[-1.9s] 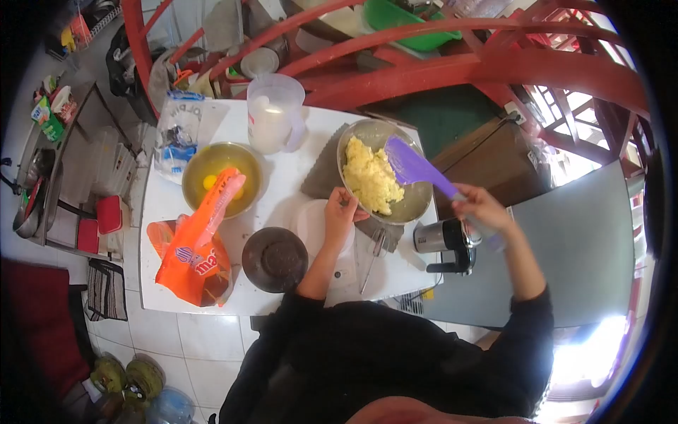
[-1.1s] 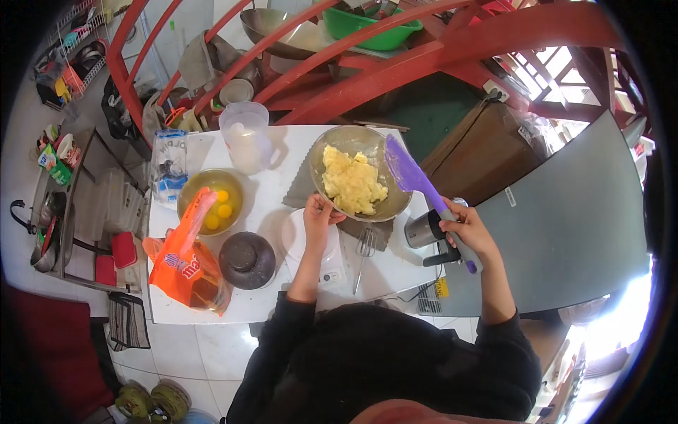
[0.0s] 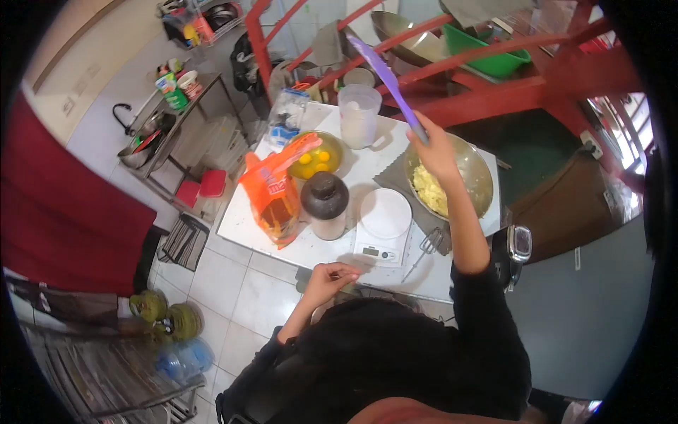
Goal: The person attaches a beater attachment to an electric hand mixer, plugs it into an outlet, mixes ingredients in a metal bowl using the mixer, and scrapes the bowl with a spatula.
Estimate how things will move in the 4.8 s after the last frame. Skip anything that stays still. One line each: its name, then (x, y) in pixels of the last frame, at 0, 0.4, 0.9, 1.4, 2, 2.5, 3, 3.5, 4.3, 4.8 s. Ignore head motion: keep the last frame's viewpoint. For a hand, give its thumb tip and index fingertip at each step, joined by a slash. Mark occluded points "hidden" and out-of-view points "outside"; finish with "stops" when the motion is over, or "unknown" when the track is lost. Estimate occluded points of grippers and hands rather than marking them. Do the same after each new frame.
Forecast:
purple spatula with grey handle: (394, 89) (353, 88) (367, 100) stops
metal beater attachment: (424, 252) (424, 252) (424, 252) (433, 250) (491, 228) (488, 238) (477, 244) (466, 250) stops
black and steel electric hand mixer: (511, 254) (511, 254) (511, 254) (511, 254) (488, 285) (499, 288) (497, 286) (499, 275) (515, 270) (517, 269)
left hand: (355, 277)/(357, 272) (294, 289)/(305, 293) (358, 277)/(360, 273) (431, 255)/(438, 239) (504, 196)/(510, 195) (485, 213)/(489, 215) (458, 227)/(463, 231) (453, 238)/(445, 236) (457, 224)/(455, 231) (455, 225)/(454, 231)
right hand: (411, 132)/(415, 113) (368, 106)/(370, 92) (493, 109)/(492, 100) (513, 286)/(525, 272) (499, 293)/(497, 290) (505, 296)/(504, 290) (510, 276)/(491, 278) (514, 304)/(512, 283) (522, 288)/(524, 266) (521, 288)/(522, 266)

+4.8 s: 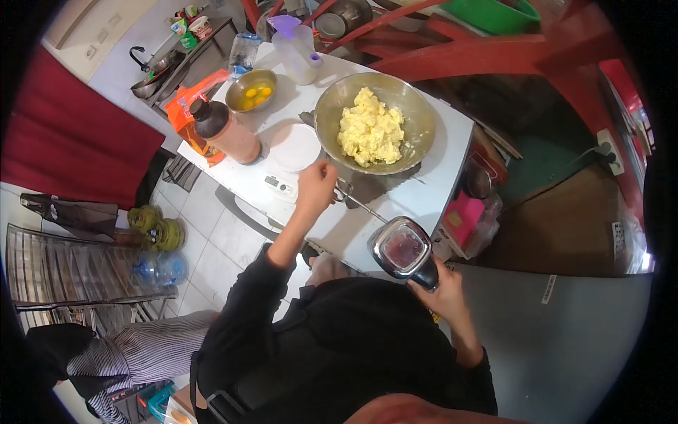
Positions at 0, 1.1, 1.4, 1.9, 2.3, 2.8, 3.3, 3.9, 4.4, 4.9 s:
metal beater attachment: (347, 197) (343, 203) (348, 211) (331, 195) (362, 200) (358, 206) (359, 200) (364, 203) stops
black and steel electric hand mixer: (404, 250) (404, 256) (402, 256) (395, 252) (399, 259) (401, 257) (397, 259) (395, 267) stops
black power cord with plug: (417, 255) (417, 255) (417, 255) (417, 255) (417, 255) (397, 274) (374, 338) outside outside outside
left hand: (331, 166)/(333, 174) (341, 185)/(342, 189) (344, 181)/(340, 191) (353, 182)/(342, 161) (436, 270)/(426, 262) (435, 275)/(422, 265) (427, 281)/(418, 265) (342, 420)/outside (342, 372)/(336, 365) (357, 375)/(365, 370)
right hand: (414, 281)/(427, 253) (415, 282)/(418, 254) (414, 279)/(417, 253) (406, 278)/(420, 242) (440, 254)/(433, 251) (398, 289)/(394, 287) (367, 386)/(369, 381) outside/(340, 421) outside outside

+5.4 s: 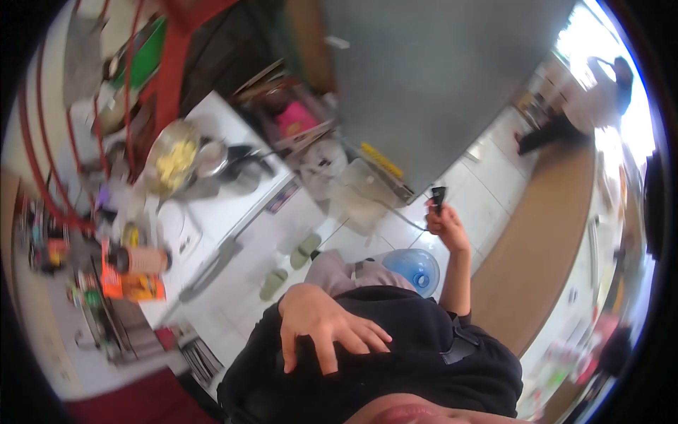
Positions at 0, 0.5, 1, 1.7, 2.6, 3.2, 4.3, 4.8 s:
black power cord with plug: (403, 217) (318, 186) (256, 127) (262, 34) (253, 43) (225, 73) stops
large metal bowl of butter mixture: (173, 158) (173, 158) (173, 158) (173, 158) (173, 158) (173, 158) (184, 154) (188, 154)
dark grey cloth: (199, 189) (199, 189) (199, 189) (199, 189) (199, 189) (199, 189) (216, 182) (219, 185)
left hand: (288, 372)/(327, 374) (191, 292)/(184, 271) (167, 262)/(163, 255) (220, 121)/(216, 122) (219, 119)/(216, 120) (177, 124)/(180, 128) (208, 191)/(209, 196) (202, 195)/(204, 201)
right hand: (447, 212)/(427, 203) (352, 136)/(344, 141) (262, 58)/(268, 61) outside outside outside (228, 125)/(229, 123) (230, 124)/(231, 123)

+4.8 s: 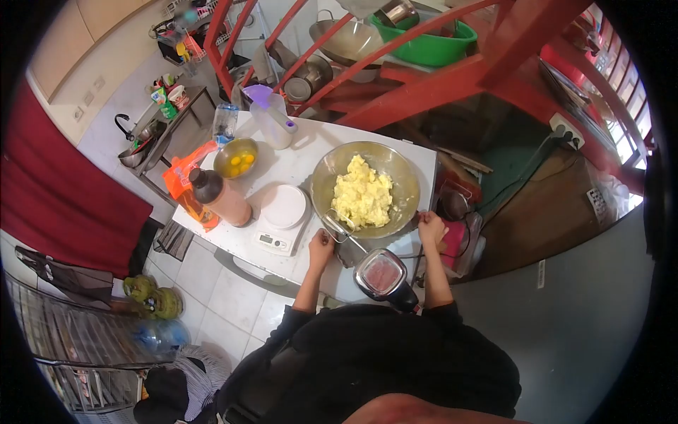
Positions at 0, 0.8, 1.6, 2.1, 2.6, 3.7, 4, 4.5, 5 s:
left hand: (333, 233)/(328, 238) (335, 234)/(329, 242) (334, 234)/(329, 238) (335, 233)/(329, 239) (334, 233)/(329, 238) (334, 232)/(329, 237) (320, 255)/(317, 244) (256, 167)/(235, 156) (245, 133)/(221, 115)
right hand: (421, 216)/(421, 214) (418, 217)/(421, 217) (416, 216)/(420, 217) (417, 216)/(420, 216) (406, 184)/(429, 170) (400, 187)/(421, 178) stops

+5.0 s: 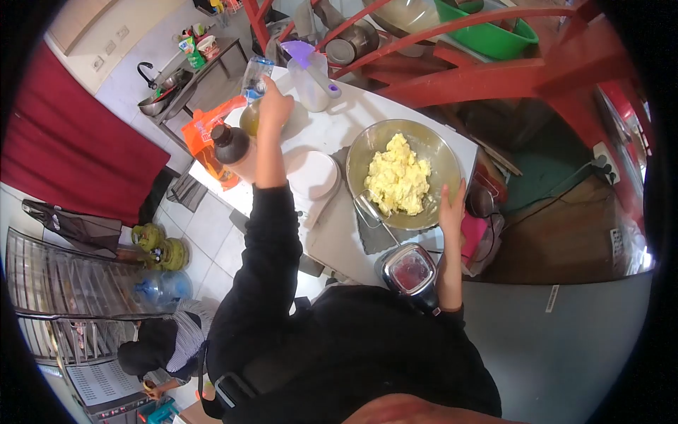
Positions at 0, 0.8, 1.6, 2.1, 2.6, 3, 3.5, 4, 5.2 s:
metal beater attachment: (374, 216) (374, 216) (387, 188) (400, 200) (393, 199) (392, 195) (388, 195) hidden (395, 194)
black and steel electric hand mixer: (410, 276) (410, 276) (438, 248) (446, 211) (440, 197) (436, 194) (427, 195) (402, 188) (424, 187)
large metal bowl of butter mixture: (405, 174) (404, 176) (404, 176) (397, 172) (389, 167) (387, 165) (384, 166) (381, 165) (393, 191)
left hand: (283, 96)/(257, 72) (312, 200)/(288, 168) (349, 188)/(355, 178) (366, 203)/(356, 181) (363, 188)/(350, 170) (361, 186)/(355, 174) (361, 187)/(350, 169) (355, 181)/(344, 164) (362, 204)/(360, 182)
right hand: (446, 187)/(466, 180) (458, 268)/(467, 236) (456, 295)/(458, 283) (479, 180)/(461, 202) (469, 154)/(455, 186) (469, 151)/(451, 182) (452, 162)/(446, 187) (433, 159)/(425, 184) (435, 159)/(431, 186)

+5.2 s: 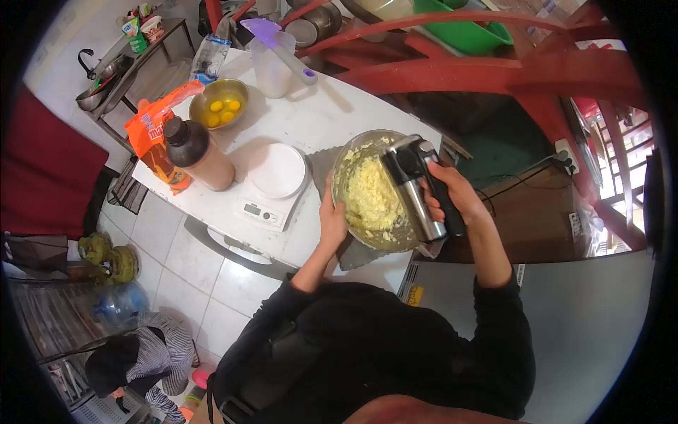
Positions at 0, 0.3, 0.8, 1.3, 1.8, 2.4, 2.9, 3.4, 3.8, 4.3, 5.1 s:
metal beater attachment: (381, 193) (391, 208) (389, 196) (398, 196) (405, 196) (402, 211) (399, 224) (404, 213) (407, 205) (405, 209) (401, 215)
black and steel electric hand mixer: (420, 189) (440, 234) (429, 200) (420, 229) (448, 224) (416, 198) (444, 238) (420, 198) (451, 230) (415, 210) (447, 216)
right hand: (434, 160)/(427, 188) (473, 206)/(462, 232) (443, 175)/(436, 200) (456, 210)/(443, 233) (476, 202)/(466, 227) (425, 183)/(422, 202) (477, 216)/(463, 241) (438, 179)/(427, 203) (481, 207)/(470, 232) (449, 190)/(437, 213) (477, 195)/(467, 202)

